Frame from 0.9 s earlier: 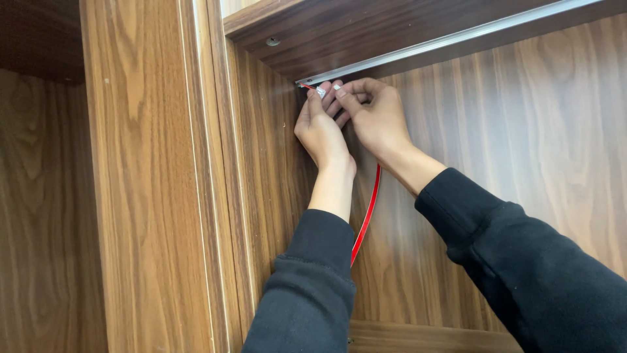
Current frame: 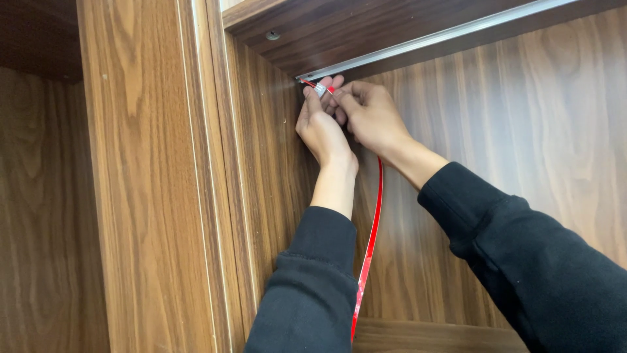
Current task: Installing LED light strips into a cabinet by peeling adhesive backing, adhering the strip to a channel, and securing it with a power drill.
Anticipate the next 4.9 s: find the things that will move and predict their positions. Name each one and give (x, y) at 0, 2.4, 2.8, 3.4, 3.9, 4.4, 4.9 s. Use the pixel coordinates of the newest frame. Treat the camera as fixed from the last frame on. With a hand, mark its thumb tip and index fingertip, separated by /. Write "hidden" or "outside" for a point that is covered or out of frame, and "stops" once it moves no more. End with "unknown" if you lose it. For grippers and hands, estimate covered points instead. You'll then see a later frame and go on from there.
LED strip with red backing: (366, 267) (529, 306) (537, 305) (452, 170) outside (566, 259) (536, 279)
left hand: (310, 84)/(331, 75) outside (406, 240)/(402, 248) (421, 183)/(414, 193) (351, 142)/(367, 142) (359, 153)/(379, 148) (371, 162)/(369, 156)
right hand: (338, 93)/(332, 106) outside outside (485, 170)/(485, 178) (468, 176)/(472, 189) (385, 157)/(391, 146) (365, 155)/(359, 140)

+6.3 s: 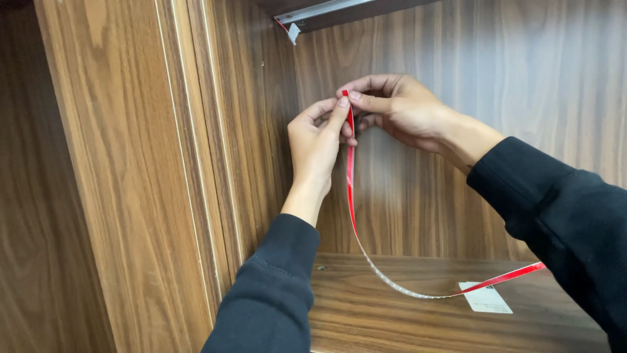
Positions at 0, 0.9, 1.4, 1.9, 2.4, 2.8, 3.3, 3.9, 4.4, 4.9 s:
LED strip with red backing: (376, 272) (379, 251) (390, 212) (379, 214) (360, 209) (325, 213) (326, 219) stops
left hand: (346, 99)/(348, 102) (347, 90)/(350, 94) (302, 23)/(310, 67) (286, 39)/(305, 33) (289, 41)/(307, 25) (291, 40)/(308, 23) (292, 42)/(311, 26) (292, 41)/(308, 24) stops
right hand: (346, 96)/(339, 92) (347, 94)/(345, 85) (325, 47)/(327, 49) (313, 48)/(312, 52) (307, 46)/(304, 51) (309, 43)/(306, 50) stops

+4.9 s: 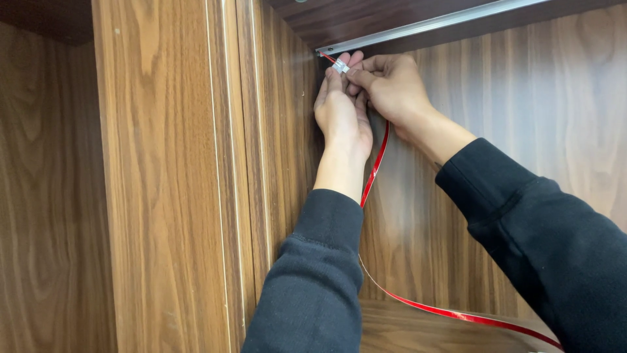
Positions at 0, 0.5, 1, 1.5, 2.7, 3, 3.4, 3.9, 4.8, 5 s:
LED strip with red backing: (362, 263) (363, 264) (360, 263) (361, 259) (366, 253) (367, 253) (368, 251) (368, 251) (364, 254) (361, 254)
small white connector on red wire: (340, 66) (341, 69) (335, 64) (337, 63) (341, 64) (340, 63) (342, 63) (341, 64) (338, 74) (338, 79)
left hand: (328, 72)/(346, 55) (329, 74)/(347, 57) (324, 69)/(342, 52) (325, 69)/(343, 52) (331, 65)/(352, 56) (331, 67)/(352, 59) (334, 67)/(353, 57) (333, 70)/(354, 59) (326, 80)/(344, 65) (329, 76)/(342, 69)
right hand: (348, 75)/(348, 83) (350, 77)/(350, 85) (342, 71)/(342, 79) (344, 68)/(346, 81) (349, 66)/(349, 75) (347, 66)/(350, 79) (348, 63)/(349, 74) (351, 66)/(349, 77) (353, 85)/(348, 99) (349, 87)/(346, 101)

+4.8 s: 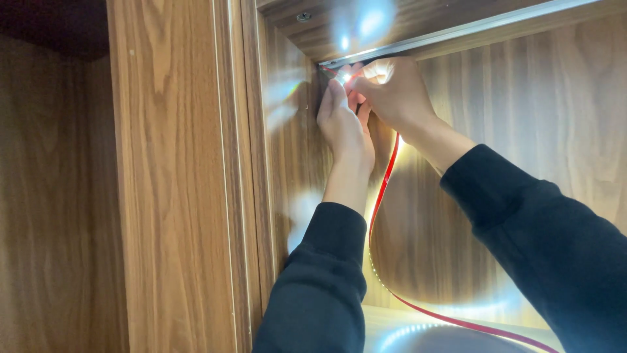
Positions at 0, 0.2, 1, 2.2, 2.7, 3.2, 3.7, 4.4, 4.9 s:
LED strip with red backing: (370, 255) (367, 255) (349, 259) (351, 255) (349, 258) (349, 255) (347, 263) (359, 259) (358, 260)
small white connector on red wire: (343, 76) (343, 82) (327, 98) (334, 98) (335, 100) (330, 99) (337, 109) (337, 103) (335, 104)
left hand: (331, 82)/(349, 68) (334, 78)/(347, 72) (318, 87)/(330, 88) (332, 94)/(332, 99) (336, 97)/(333, 102) (339, 99)/(334, 104) (348, 104)/(343, 109) (334, 100)/(337, 100) (331, 105)/(332, 102)
right hand: (358, 87)/(353, 101) (354, 89)/(351, 104) (339, 99)/(334, 97) (347, 102)/(338, 109) (346, 106)/(338, 104) (341, 99)/(342, 98) (346, 117)/(345, 122) (350, 110)/(346, 115) (346, 106)/(348, 114)

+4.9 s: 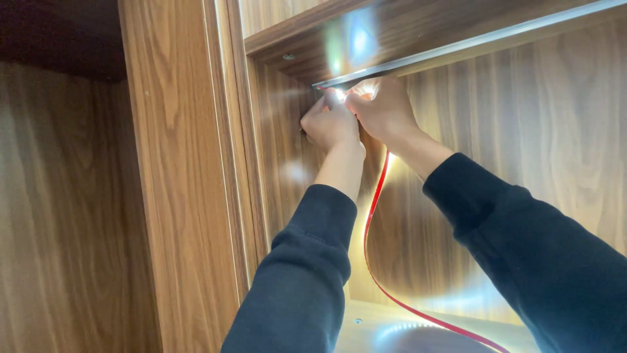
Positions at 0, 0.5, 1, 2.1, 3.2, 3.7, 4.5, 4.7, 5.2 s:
LED strip with red backing: (366, 252) (356, 250) (370, 296) (371, 284) (358, 244) (366, 274) (383, 292) (383, 291) (355, 250)
left hand: (335, 96)/(337, 93) (335, 98)/(341, 96) (339, 100)/(342, 99) (338, 94)/(338, 97) (345, 90)/(345, 89) (341, 84)/(344, 89) (347, 85)/(349, 95) (341, 86)/(344, 93) (340, 93)/(348, 100)
right hand: (349, 97)/(352, 105) (348, 94)/(358, 105) (336, 94)/(350, 103) (343, 86)/(353, 92) (340, 91)/(343, 92) (341, 83)/(347, 88) (339, 81)/(350, 88) (338, 76)/(353, 85) (341, 75)/(345, 91)

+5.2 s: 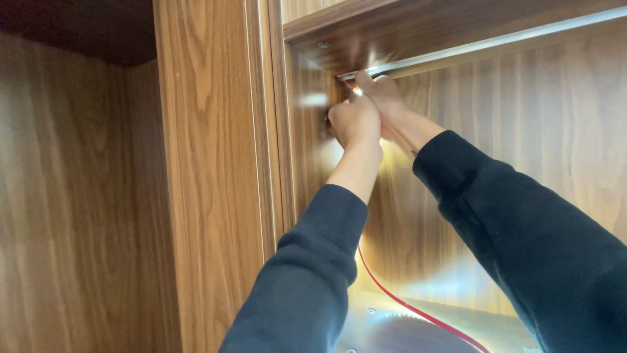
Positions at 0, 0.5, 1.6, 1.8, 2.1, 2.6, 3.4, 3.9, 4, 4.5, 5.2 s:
LED strip with red backing: (362, 255) (361, 251) (363, 239) (363, 247) (359, 245) (362, 250) (360, 251) (359, 245) (357, 244) (364, 244) (364, 237)
small white connector on red wire: (357, 91) (353, 111) hidden hidden hidden (345, 103) hidden hidden hidden (351, 96) (354, 89)
left hand: (355, 95)/(362, 102) (340, 104)/(345, 103) (330, 89)/(336, 93) (331, 91)/(333, 94) (334, 88)/(339, 88) (328, 90)/(335, 87) (322, 96)/(330, 92) (326, 93)/(335, 88) (324, 94)/(336, 88) (317, 89)/(330, 89) (342, 152)/(344, 156)
right hand: (355, 77)/(357, 93) (353, 103)/(348, 112) (344, 101)/(346, 95) (345, 101)/(346, 99) (350, 104)/(352, 102) (348, 108)/(351, 103) (343, 104)/(349, 110) (352, 100)/(354, 105) (350, 100)/(354, 104) (351, 98)/(353, 104) (356, 86)/(354, 94)

